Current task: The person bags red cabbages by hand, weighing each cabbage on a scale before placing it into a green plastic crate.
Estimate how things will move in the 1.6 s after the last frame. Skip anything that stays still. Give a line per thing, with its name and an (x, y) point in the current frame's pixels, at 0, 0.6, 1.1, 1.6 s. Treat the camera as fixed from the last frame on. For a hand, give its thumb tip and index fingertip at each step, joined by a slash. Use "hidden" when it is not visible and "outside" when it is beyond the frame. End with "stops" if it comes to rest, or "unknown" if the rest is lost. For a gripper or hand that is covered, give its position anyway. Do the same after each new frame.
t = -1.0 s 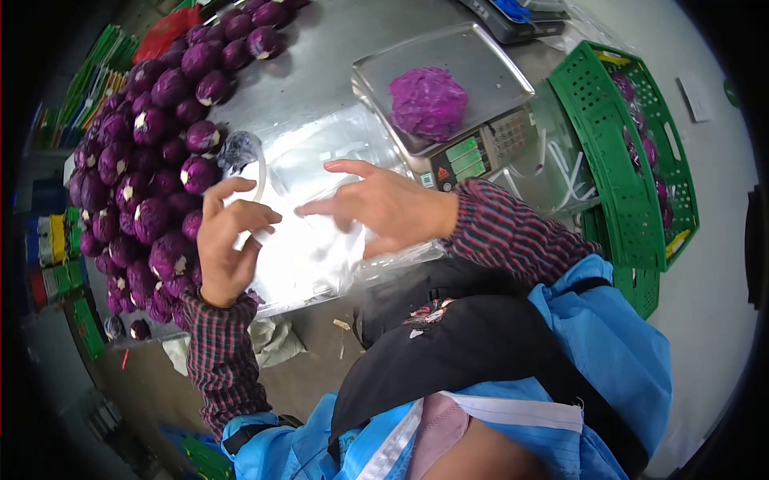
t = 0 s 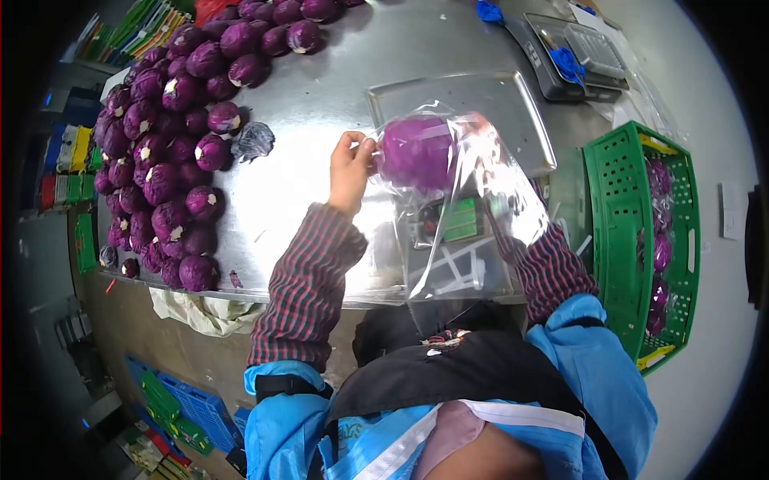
peeled red cabbage: (417, 154) (244, 299) (283, 314) (288, 341)
clear plastic bag: (451, 198) (305, 292) (314, 299) (330, 318)
left hand: (370, 142)/(368, 144) (305, 338)/(302, 335) (290, 295)/(298, 283) (318, 332)/(311, 331)
right hand: (458, 121)/(454, 124) (338, 174)/(341, 186) (383, 322)/(370, 321) (379, 321)/(374, 294)

